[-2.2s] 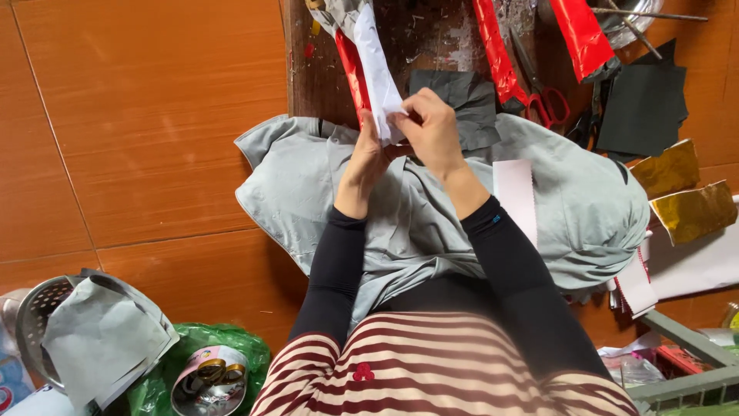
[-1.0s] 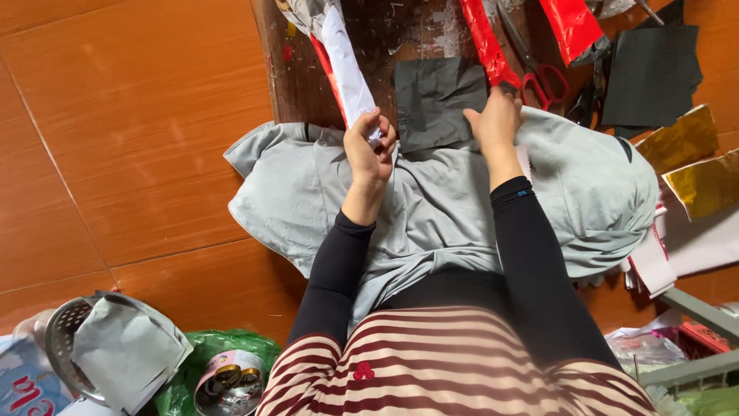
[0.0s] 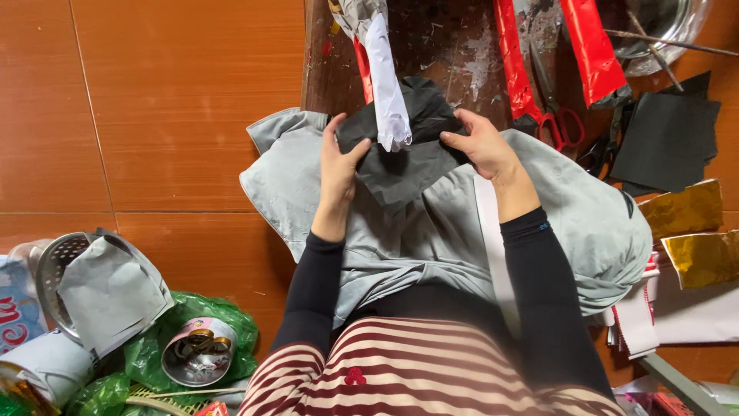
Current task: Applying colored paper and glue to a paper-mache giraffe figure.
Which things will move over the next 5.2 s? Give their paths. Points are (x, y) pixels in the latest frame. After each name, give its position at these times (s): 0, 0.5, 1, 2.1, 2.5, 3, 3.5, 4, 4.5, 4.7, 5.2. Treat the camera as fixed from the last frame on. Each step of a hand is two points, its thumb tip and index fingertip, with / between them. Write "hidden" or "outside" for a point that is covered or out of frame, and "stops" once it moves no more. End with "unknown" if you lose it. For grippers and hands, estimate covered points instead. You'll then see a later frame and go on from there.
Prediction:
paper-mache giraffe figure: (365, 18) (365, 18) (369, 27) (363, 30) (361, 27) (371, 27) (376, 29) (376, 46) outside outside outside
black paper square: (413, 144) (403, 148) (385, 124) (407, 115) (409, 115) (402, 110) (394, 128) (388, 132) stops
red paper strip with white back: (492, 237) (492, 237) (492, 237) (492, 237) (492, 237) (492, 237) (492, 237) (492, 237) (492, 237) (584, 283) outside
left hand: (368, 142)/(346, 114) (353, 146)/(382, 143) (388, 143)/(385, 129) (402, 95)/(386, 71) (401, 95)/(390, 75) (406, 111)/(390, 71) (401, 103)/(395, 77) (401, 102)/(398, 79) (388, 91)/(395, 80) (392, 93)/(398, 81) (391, 96)/(400, 85)
right hand: (442, 135)/(436, 121) (437, 155)/(434, 103) (404, 112)/(413, 109) (454, 87)/(444, 84) (406, 119)/(409, 115) (407, 114)/(409, 105) (399, 103)/(401, 97) (442, 114)/(440, 104) (497, 212)/(516, 189) (480, 225)/(499, 195) (666, 134)/(663, 129)

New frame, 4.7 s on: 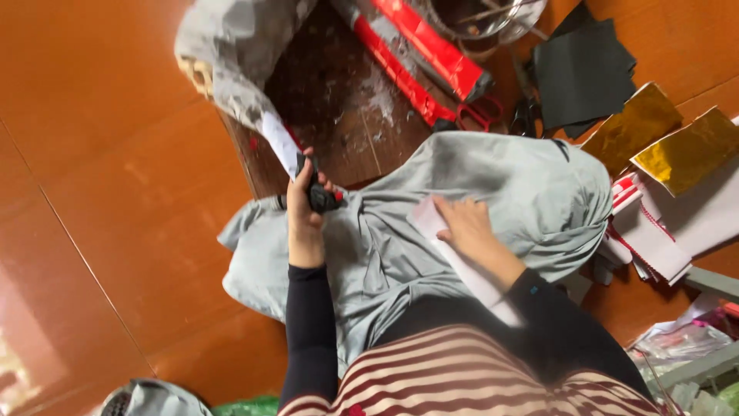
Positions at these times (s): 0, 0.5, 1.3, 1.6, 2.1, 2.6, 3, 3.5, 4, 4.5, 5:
paper-mache giraffe figure: (242, 35) outside outside (246, 12) (249, 93) (242, 103) (242, 109) (242, 109) (253, 114) (247, 115) (245, 113)
black paper square: (318, 192) (316, 195) (324, 186) (321, 185) (333, 182) (331, 184) (328, 185) (328, 185) (327, 187) stops
red paper strip with white back: (462, 260) (566, 157) (503, 47) (501, 23) (332, 147) (258, 145) (289, 134) (285, 139) (281, 134) (269, 137) (251, 125)
left hand: (306, 162)/(310, 150) (305, 165)/(312, 152) (301, 153)/(321, 144) (300, 154)/(323, 150) (284, 151)/(299, 136) (278, 171)/(289, 173) (291, 176)/(295, 177) (300, 178)/(300, 178) (316, 171)/(289, 157) (313, 171)/(304, 157) (292, 180)/(298, 158)
right hand: (440, 231)/(441, 198) (531, 89)/(527, 87) (458, 16)/(443, 17) (497, 6)/outside (316, 168)/(291, 151) (307, 189)/(280, 175) (352, 149)/(342, 179) (322, 149)/(323, 148) (330, 145)/(339, 146) (332, 148)/(337, 145) (285, 167)/(301, 130)

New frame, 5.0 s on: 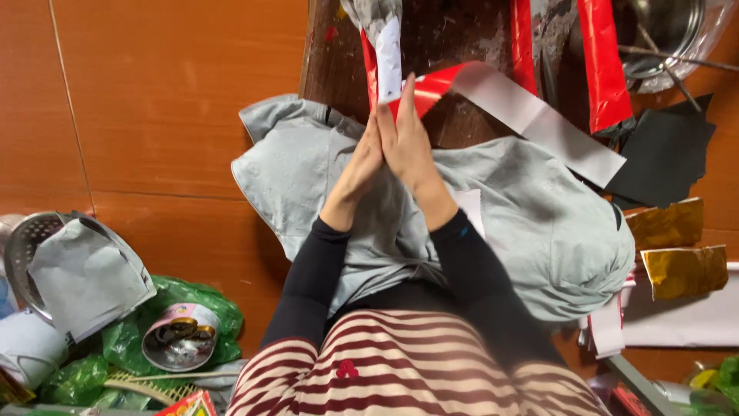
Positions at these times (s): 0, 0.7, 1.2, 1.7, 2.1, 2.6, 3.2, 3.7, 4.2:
paper-mache giraffe figure: (379, 16) (381, 21) (372, 13) (370, 14) (371, 8) (377, 14) (384, 2) outside outside
black paper square: (400, 153) (401, 161) (395, 166) hidden hidden hidden (398, 167) (395, 168) (392, 169)
red paper strip with white back: (468, 79) (440, 101) (427, 98) (492, 29) (452, 79) (456, 91) (344, 87) (466, 49) (452, 74)
left hand: (377, 121)/(390, 98) (365, 131)/(310, 105) (366, 146)/(364, 133) (462, 86)/(483, 45) (411, 120)/(383, 92) (413, 122)/(376, 90) (325, 75)/(268, 55) (489, 85)/(516, 19) (413, 102)/(384, 74)
right hand: (385, 105)/(416, 73) (386, 96)/(367, 91) (382, 101)/(364, 95) (409, 124)/(417, 95) (423, 104)/(415, 117) (429, 119)/(424, 110) (400, 70)/(378, 86) (446, 86)/(424, 65) (433, 94)/(423, 107)

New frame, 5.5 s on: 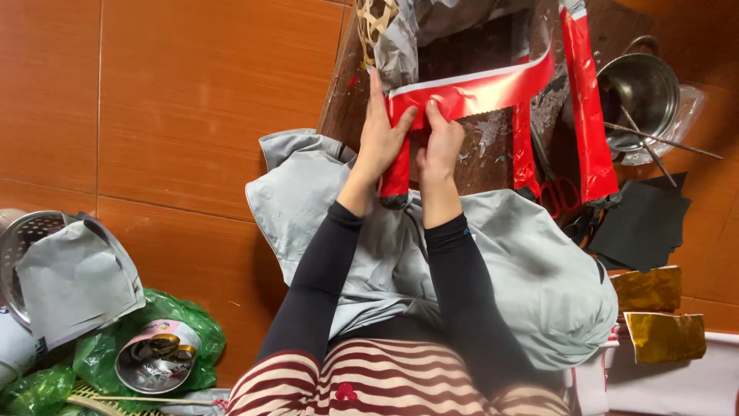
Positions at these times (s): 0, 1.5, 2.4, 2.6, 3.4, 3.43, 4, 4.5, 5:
paper-mache giraffe figure: (410, 25) (404, 28) (403, 37) (404, 37) (434, 4) (434, 4) outside outside outside
black paper square: (394, 201) (389, 205) (388, 201) (388, 204) (396, 205) (396, 205) (397, 206) (409, 213) (406, 211)
red paper strip with white back: (462, 97) (394, 131) (396, 139) (396, 139) (355, 72) (355, 72) (452, 7) (455, 66) (447, 75)
left hand: (411, 105)/(371, 61) (411, 115)/(379, 76) (411, 113)/(381, 75) (409, 116)/(381, 78) (339, 60)/(299, 17) (339, 59)/(300, 16) (440, 33)/outside (415, 93)/(435, 91) (420, 99)/(423, 108)
right hand: (433, 98)/(430, 96) (419, 62)/(387, 69) (411, 148)/(406, 135) (416, 110)/(407, 101) (401, 117)/(393, 114) (401, 119)/(392, 118) (415, 71)/(421, 64) (458, 86)/(454, 91) (394, 174)/(417, 139)

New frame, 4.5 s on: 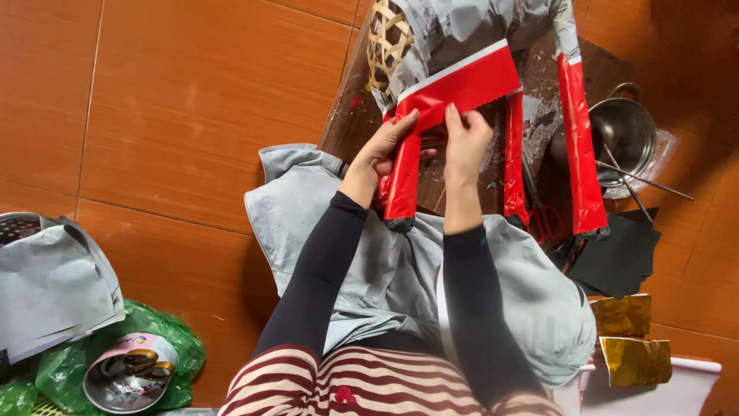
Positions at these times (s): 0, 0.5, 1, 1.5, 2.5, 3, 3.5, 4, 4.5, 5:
paper-mache giraffe figure: (456, 23) (454, 31) (449, 37) (459, 26) (438, 40) (451, 26) (448, 34) (456, 24) (458, 31) (476, 9)
black paper square: (400, 224) (397, 221) (394, 218) (393, 219) (405, 213) (405, 213) (395, 219) (408, 215) (409, 214) (436, 178)
red paper strip with white back: (450, 90) (443, 98) (416, 115) (437, 112) (420, 163) (423, 143) (413, 148) (411, 143) (410, 142) (441, 87)
left hand: (413, 111)/(430, 112) (417, 117)/(418, 126) (424, 129)/(425, 125) (424, 129)/(427, 131) (433, 136)/(436, 138) (394, 83)/(409, 86) (388, 81)/(396, 82) (391, 81)/(397, 70) (391, 78)/(396, 78) (389, 139)/(389, 125)
right hand: (452, 108)/(448, 113) (390, 185)/(411, 154) (444, 120)/(426, 115) (466, 100)/(470, 95) (406, 87)/(413, 102) (414, 82)/(414, 82) (391, 167)/(424, 127) (393, 166)/(423, 124) (390, 165)/(420, 121) (424, 113)/(434, 67)

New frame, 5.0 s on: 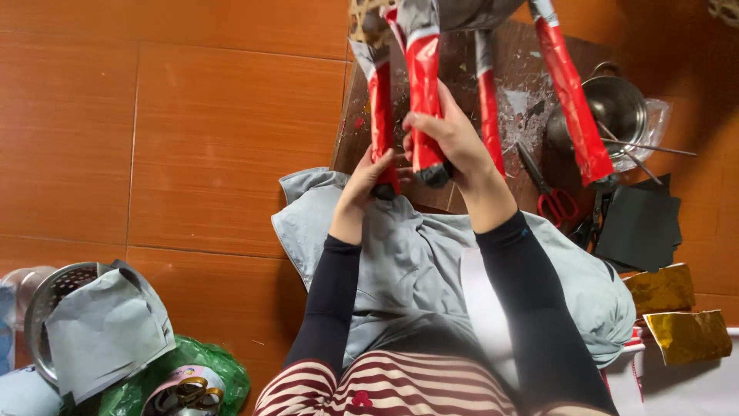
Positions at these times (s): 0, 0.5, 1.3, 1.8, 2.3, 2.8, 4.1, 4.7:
paper-mache giraffe figure: (445, 17) (333, 52) (261, 40) (332, 143) (355, 135) stops
black paper square: (432, 176) (387, 237) (352, 235) (354, 218) (349, 198) stops
red paper strip with white back: (424, 92) (387, 117) (341, 140) (338, 158) (352, 148) stops
red paper strip with white back: (485, 306) (485, 306) (485, 306) (485, 306) (462, 297) (449, 265) (463, 244) (470, 279)
left hand: (390, 151)/(390, 139) (312, 169)/(253, 115) (266, 177)/(242, 144) (235, 176)/(231, 140) (326, 219)/(329, 224) (404, 278)/(399, 271) (439, 298)/(452, 282) (444, 303)/(441, 292)
right hand: (412, 118)/(416, 76) (375, 173)/(382, 112) (355, 186)/(360, 131) (431, 206)/(430, 177) (462, 290)/(477, 260) (448, 260)/(451, 233) (445, 293)/(440, 289) (457, 292)/(454, 296)

